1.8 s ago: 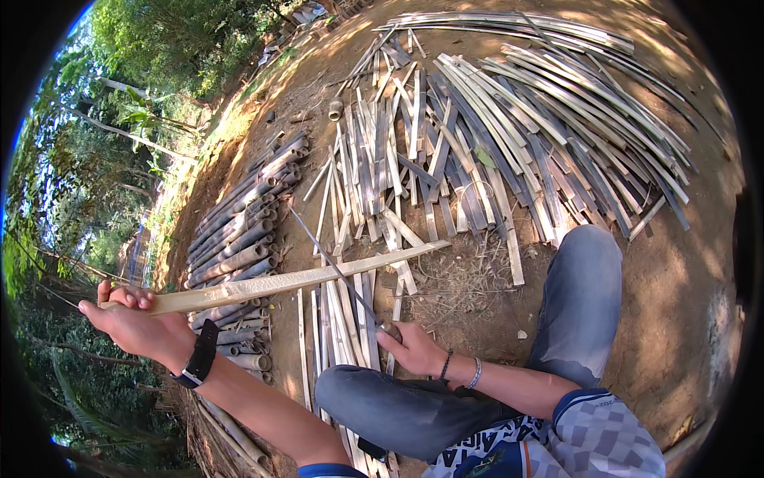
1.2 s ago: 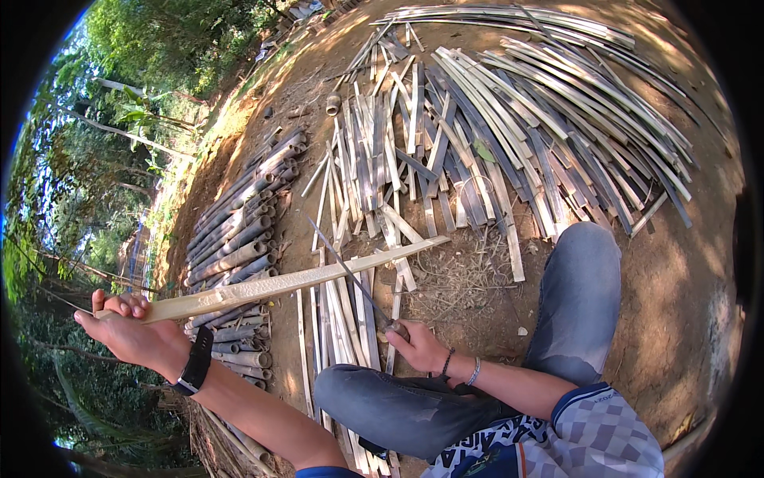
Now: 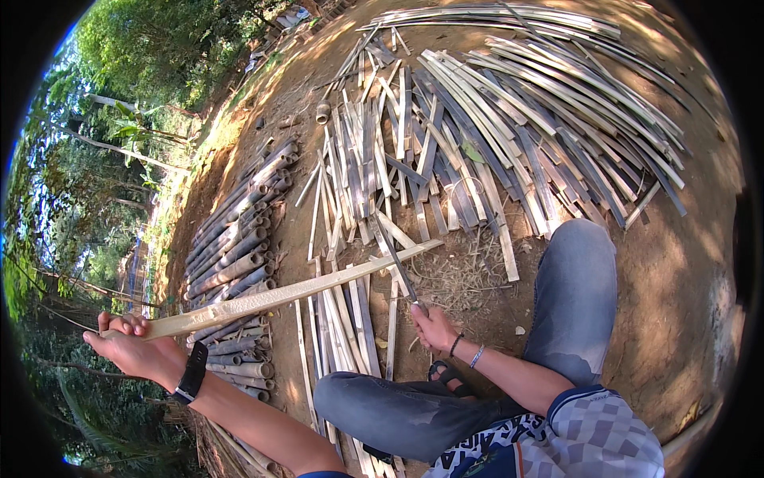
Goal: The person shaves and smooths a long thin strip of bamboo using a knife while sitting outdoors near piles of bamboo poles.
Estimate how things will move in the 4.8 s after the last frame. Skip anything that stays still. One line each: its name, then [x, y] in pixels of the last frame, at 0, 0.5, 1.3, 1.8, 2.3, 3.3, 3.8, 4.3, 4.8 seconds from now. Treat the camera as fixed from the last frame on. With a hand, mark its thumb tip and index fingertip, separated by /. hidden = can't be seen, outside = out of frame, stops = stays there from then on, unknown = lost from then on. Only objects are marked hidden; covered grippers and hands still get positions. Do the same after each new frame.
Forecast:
long pale bamboo strip: [272, 298] [274, 296] [278, 292] [284, 284] [287, 282] [281, 286] [284, 282] [278, 282] [269, 288]
long-bladed knife: [400, 268] [402, 267] [434, 266] [424, 268] [416, 268] [394, 267] [426, 266] [436, 263] [366, 279]
left hand: [88, 334]/[105, 311] [87, 334]/[104, 310] [85, 330]/[103, 306] [94, 314]/[110, 296] [105, 310]/[122, 294] [107, 314]/[123, 300] [103, 310]/[119, 293] [98, 308]/[115, 291] [86, 325]/[107, 303]
right hand: [413, 309]/[420, 329] [415, 306]/[424, 327] [433, 293]/[438, 313] [431, 292]/[438, 311] [423, 295]/[433, 312] [414, 299]/[426, 314] [429, 292]/[439, 310] [435, 288]/[442, 308] [389, 324]/[402, 333]

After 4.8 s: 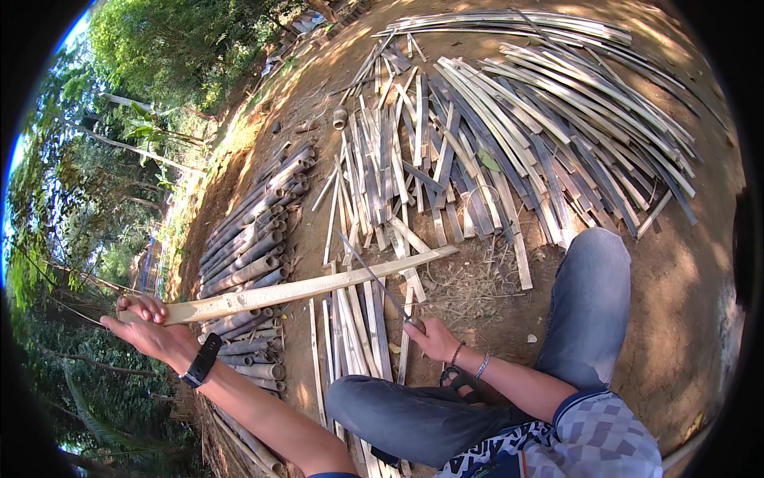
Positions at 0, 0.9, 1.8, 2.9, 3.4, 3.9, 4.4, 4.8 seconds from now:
long pale bamboo strip: [286, 292] [283, 307] [292, 301] [295, 296] [295, 297] [294, 299] [298, 295] [300, 294]
long-bladed knife: [381, 286] [353, 298] [377, 292] [419, 274] [420, 274] [414, 278] [428, 274] [437, 274]
left hand: [102, 321]/[125, 300] [106, 354]/[125, 329] [107, 342]/[127, 320] [106, 335]/[127, 312] [108, 336]/[128, 318] [109, 339]/[129, 319] [108, 332]/[128, 312] [104, 330]/[126, 310]
right hand: [402, 330]/[415, 340] [393, 347]/[406, 353] [403, 337]/[415, 344] [428, 315]/[439, 328] [429, 314]/[438, 329] [428, 318]/[439, 329] [437, 310]/[446, 324] [443, 307]/[452, 320]

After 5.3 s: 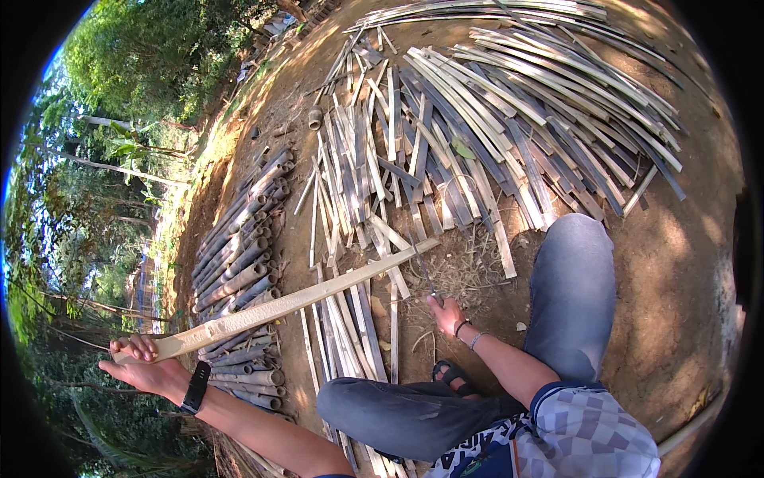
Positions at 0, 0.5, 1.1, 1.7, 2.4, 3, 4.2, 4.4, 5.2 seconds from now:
long pale bamboo strip: [277, 307] [277, 302] [278, 302] [275, 304] [253, 361] [268, 390] [293, 372] [292, 372] [296, 361]
long-bladed knife: [423, 266] [430, 264] [421, 265] [421, 271] [279, 346] [320, 344] [379, 305] [339, 336] [371, 305]
left hand: [100, 364]/[116, 343] [99, 360]/[116, 340] [99, 358]/[115, 335] [98, 356]/[116, 337] [137, 440]/[154, 422] outside/[182, 468] outside/[184, 471] outside/[183, 472] [158, 476]/[174, 459]
right hand: [428, 299]/[435, 317] [433, 294]/[442, 311] [432, 296]/[443, 309] [428, 302]/[438, 315] [344, 395]/[360, 386] [378, 390]/[396, 387] [408, 352]/[427, 363] [388, 386]/[404, 385] [404, 347]/[419, 357]

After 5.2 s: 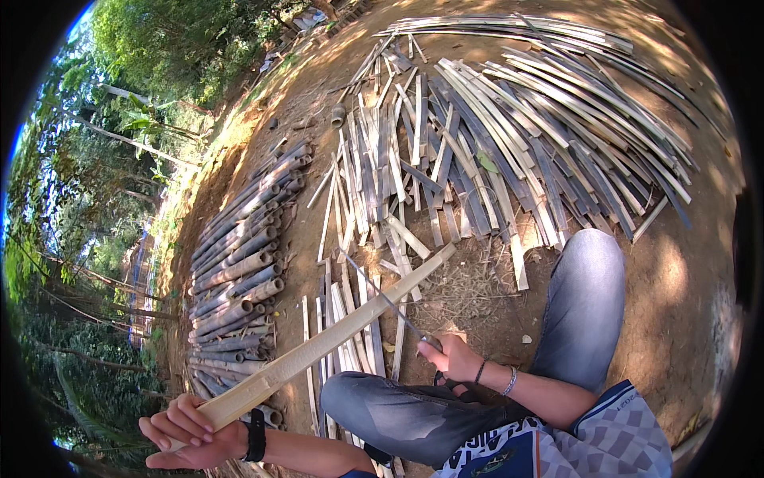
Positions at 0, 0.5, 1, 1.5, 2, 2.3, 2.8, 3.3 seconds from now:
long pale bamboo strip: [316, 347] [316, 345] [316, 341] [320, 335] [322, 330] [317, 330] stops
long-bladed knife: [389, 301] [391, 294] [390, 297] [404, 285] [420, 279] [397, 289] [396, 289] [406, 287]
left hand: [146, 460]/[168, 443] [143, 456]/[166, 437] [139, 451]/[160, 433] [138, 440]/[159, 422] [137, 431]/[157, 413] [134, 431]/[154, 414] [132, 429]/[154, 413] [129, 423]/[151, 409]
right hand: [419, 345]/[431, 358] [422, 338]/[436, 352] [419, 336]/[433, 345] [429, 320]/[444, 335] [436, 320]/[448, 330] [425, 327]/[438, 334] [426, 330]/[439, 339] [432, 320]/[444, 335]

